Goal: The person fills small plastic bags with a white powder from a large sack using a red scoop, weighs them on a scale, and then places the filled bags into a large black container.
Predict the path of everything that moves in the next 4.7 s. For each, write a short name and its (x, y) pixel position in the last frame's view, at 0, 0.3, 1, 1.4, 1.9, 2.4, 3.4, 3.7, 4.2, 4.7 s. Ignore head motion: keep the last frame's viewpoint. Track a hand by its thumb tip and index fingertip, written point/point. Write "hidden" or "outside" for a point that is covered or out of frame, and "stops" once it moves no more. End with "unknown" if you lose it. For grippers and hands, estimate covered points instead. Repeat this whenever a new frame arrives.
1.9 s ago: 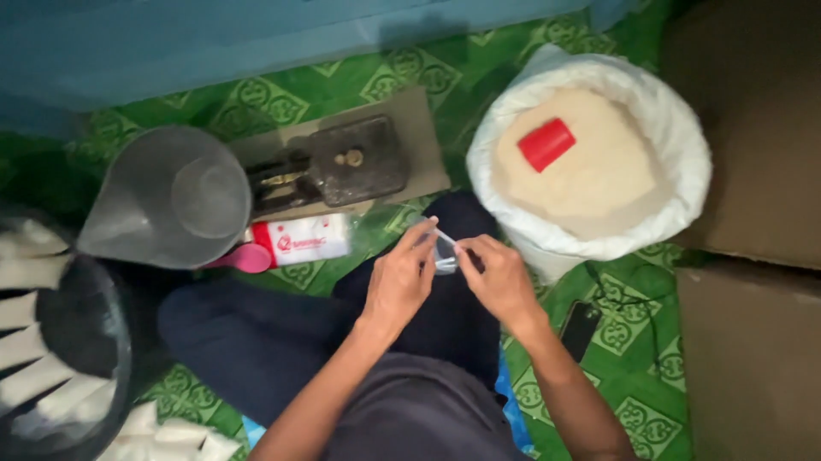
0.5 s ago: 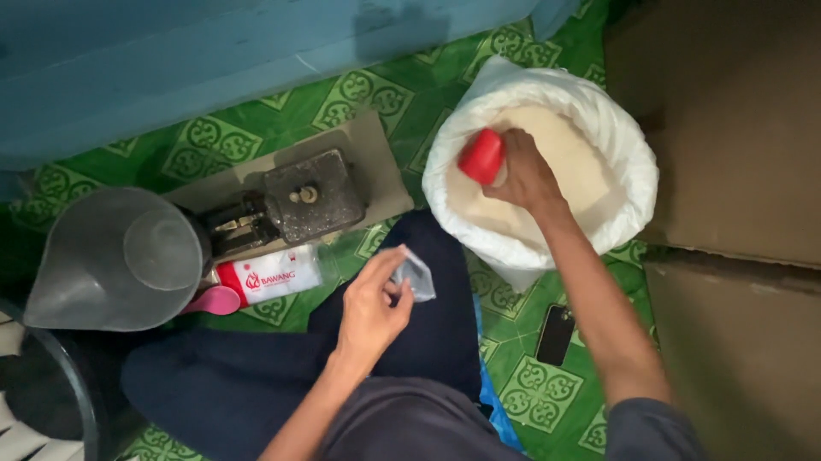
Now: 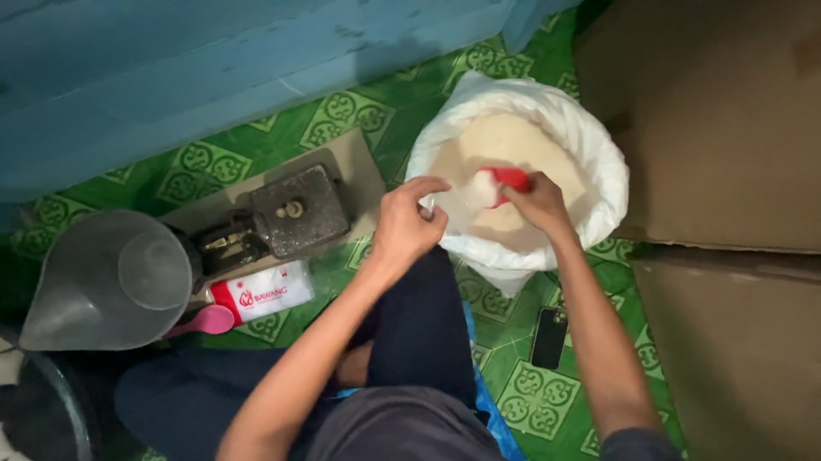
red plastic scoop: (505, 184) (544, 173) (549, 172) (556, 161) (549, 155) (541, 146) (522, 205) (522, 205) (522, 205) (521, 196)
small clear plastic bag: (444, 207) (472, 189) (499, 182) (502, 175) (498, 172) (493, 169) (492, 171) stops
left hand: (435, 211)/(449, 188) (462, 187)/(474, 166) (490, 189)/(492, 165) (504, 186)/(502, 159) (511, 183)/(508, 161) (506, 178)/(504, 151) (488, 186)/(489, 150) (487, 186)/(487, 153) (464, 176)/(473, 160) (479, 175)/(482, 151)
right hand: (500, 191)/(519, 187) (554, 172)/(570, 179) (525, 176)/(574, 171) (523, 169)/(590, 154) (511, 165)/(589, 144) (503, 162)/(583, 130) (512, 162)/(520, 143) (498, 164)/(499, 164) (508, 169)/(505, 168) (502, 206)/(547, 180)

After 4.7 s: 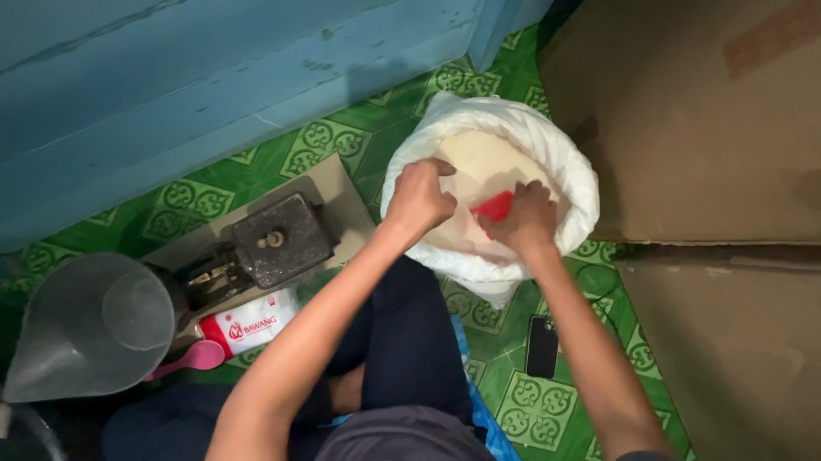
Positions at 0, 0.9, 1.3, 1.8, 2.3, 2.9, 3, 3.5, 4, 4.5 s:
red plastic scoop: (495, 209) (493, 212) (537, 187) (525, 173) (512, 167) (503, 161) (513, 159) (487, 206) (505, 213) (533, 176)
small clear plastic bag: (457, 190) (452, 185) (464, 188) (476, 185) (474, 182) (468, 182) (472, 184) (454, 188) (456, 189) (473, 186)
left hand: (449, 193)/(451, 169) (450, 196)/(452, 165) (463, 200)/(459, 165) (485, 201)/(470, 162) (485, 203)/(474, 173) (475, 199)/(468, 165) (472, 198)/(465, 162) (450, 208)/(450, 169) (457, 207)/(454, 168) (472, 203)/(465, 164)
right hand: (477, 220)/(519, 192) (476, 223)/(498, 214) (528, 193)/(565, 191) (500, 181)/(555, 170) (479, 179)/(549, 159) (468, 179)/(538, 148) (483, 177)/(550, 152) (474, 228)/(502, 196) (484, 224)/(510, 225) (513, 182)/(559, 178)

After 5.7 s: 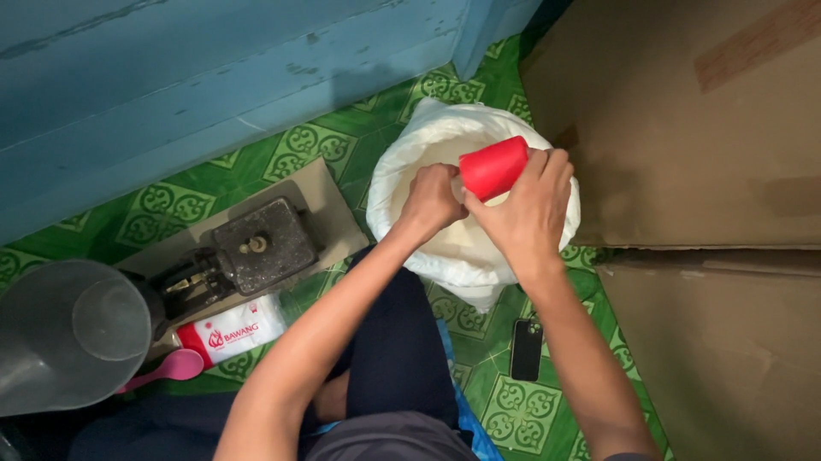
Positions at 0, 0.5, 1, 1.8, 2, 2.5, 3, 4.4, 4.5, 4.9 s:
red plastic scoop: (494, 168) (523, 173) (492, 213) (478, 216) (478, 216) (478, 216) (478, 216) (518, 186) (514, 179) (501, 171)
left hand: (468, 211)/(461, 178) (456, 208)/(450, 171) (454, 210)/(449, 173) (444, 215)/(444, 180) (436, 217)/(447, 184) (433, 197)/(441, 184) (438, 200)/(444, 177) (447, 204)/(442, 172) (449, 206)/(445, 175) (456, 206)/(452, 175)
right hand: (469, 195)/(529, 159) (500, 186)/(554, 175) (486, 230)/(512, 205) (455, 188)/(456, 189) (463, 188)/(467, 188) (457, 201)/(466, 199) (488, 171)/(497, 190) (505, 198)/(544, 177) (500, 197)/(543, 171) (488, 202)/(531, 153)

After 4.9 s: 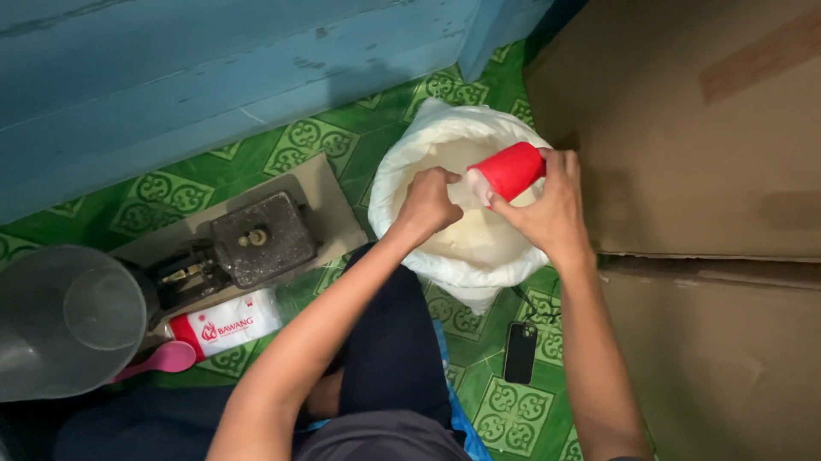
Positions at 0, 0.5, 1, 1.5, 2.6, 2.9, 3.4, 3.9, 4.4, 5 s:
red plastic scoop: (507, 173) (504, 169) (502, 170) (512, 184) (483, 224) stops
small clear plastic bag: (462, 195) (462, 195) (464, 195) (456, 195) (456, 186) (480, 179) (495, 175) (500, 172) (504, 183) (502, 197)
left hand: (458, 207)/(455, 176) (458, 207)/(457, 176) (462, 206)/(461, 177) (451, 205)/(450, 174) (445, 178)/(455, 168) (420, 177)/(413, 175) (458, 214)/(458, 218) (466, 191)/(479, 185) (469, 224)/(475, 200) (463, 191)/(465, 180)
right hand: (492, 204)/(537, 157) (484, 205)/(531, 150) (487, 208)/(530, 149) (509, 183)/(531, 182) (476, 176)/(475, 190) (504, 159)/(503, 169) (539, 150)/(544, 167) (552, 143)/(556, 157) (551, 152)/(554, 165) (543, 159)/(547, 175)

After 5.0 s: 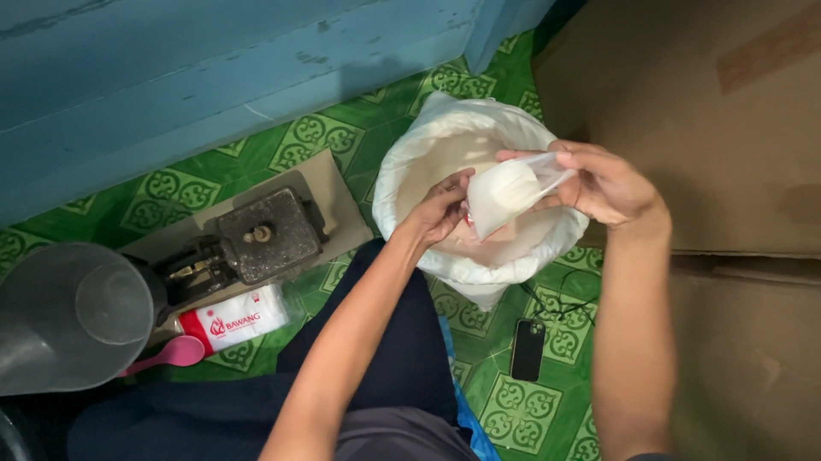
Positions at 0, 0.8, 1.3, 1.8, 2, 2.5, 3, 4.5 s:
small clear plastic bag: (507, 191) (503, 192) (499, 188) (468, 196) (398, 209) (33, 322) (102, 311) (119, 299)
left hand: (468, 185)/(471, 174) (507, 179)/(491, 140) (480, 187)/(482, 176) (444, 188)/(449, 182) (365, 193)/(384, 195) outside/(5, 283) (66, 315)/(71, 292) (248, 301)/(251, 285)
right hand: (547, 151)/(552, 167) (521, 174)/(526, 184) (521, 182)/(530, 190) (492, 187)/(505, 199) (429, 192)/(452, 202) (47, 291)/(88, 301) (109, 294)/(138, 286) (315, 242)/(314, 232)

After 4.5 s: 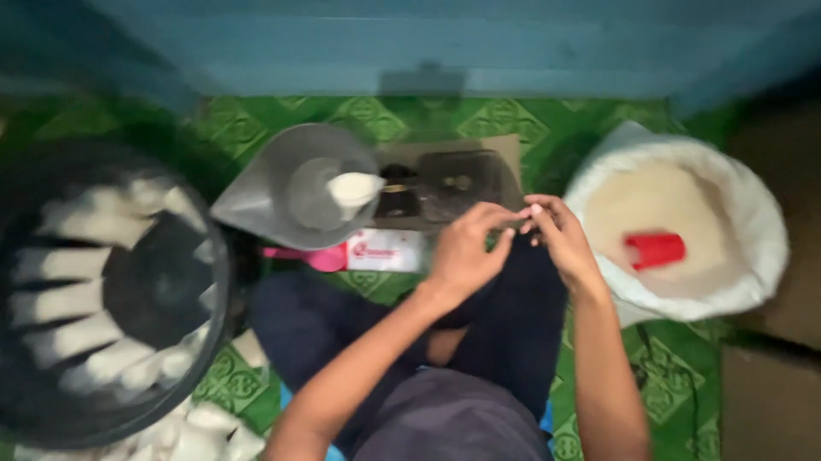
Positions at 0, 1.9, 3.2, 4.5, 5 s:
red plastic scoop: (654, 250) (654, 250) (653, 250) (644, 250) (658, 232)
left hand: (511, 231)/(521, 219) (754, 249)/(739, 210) (659, 234)/(674, 208) unknown
right hand: (536, 208)/(528, 199) outside/(784, 192) (699, 227)/(711, 219) (641, 264)/(691, 242) (664, 254)/(708, 220)

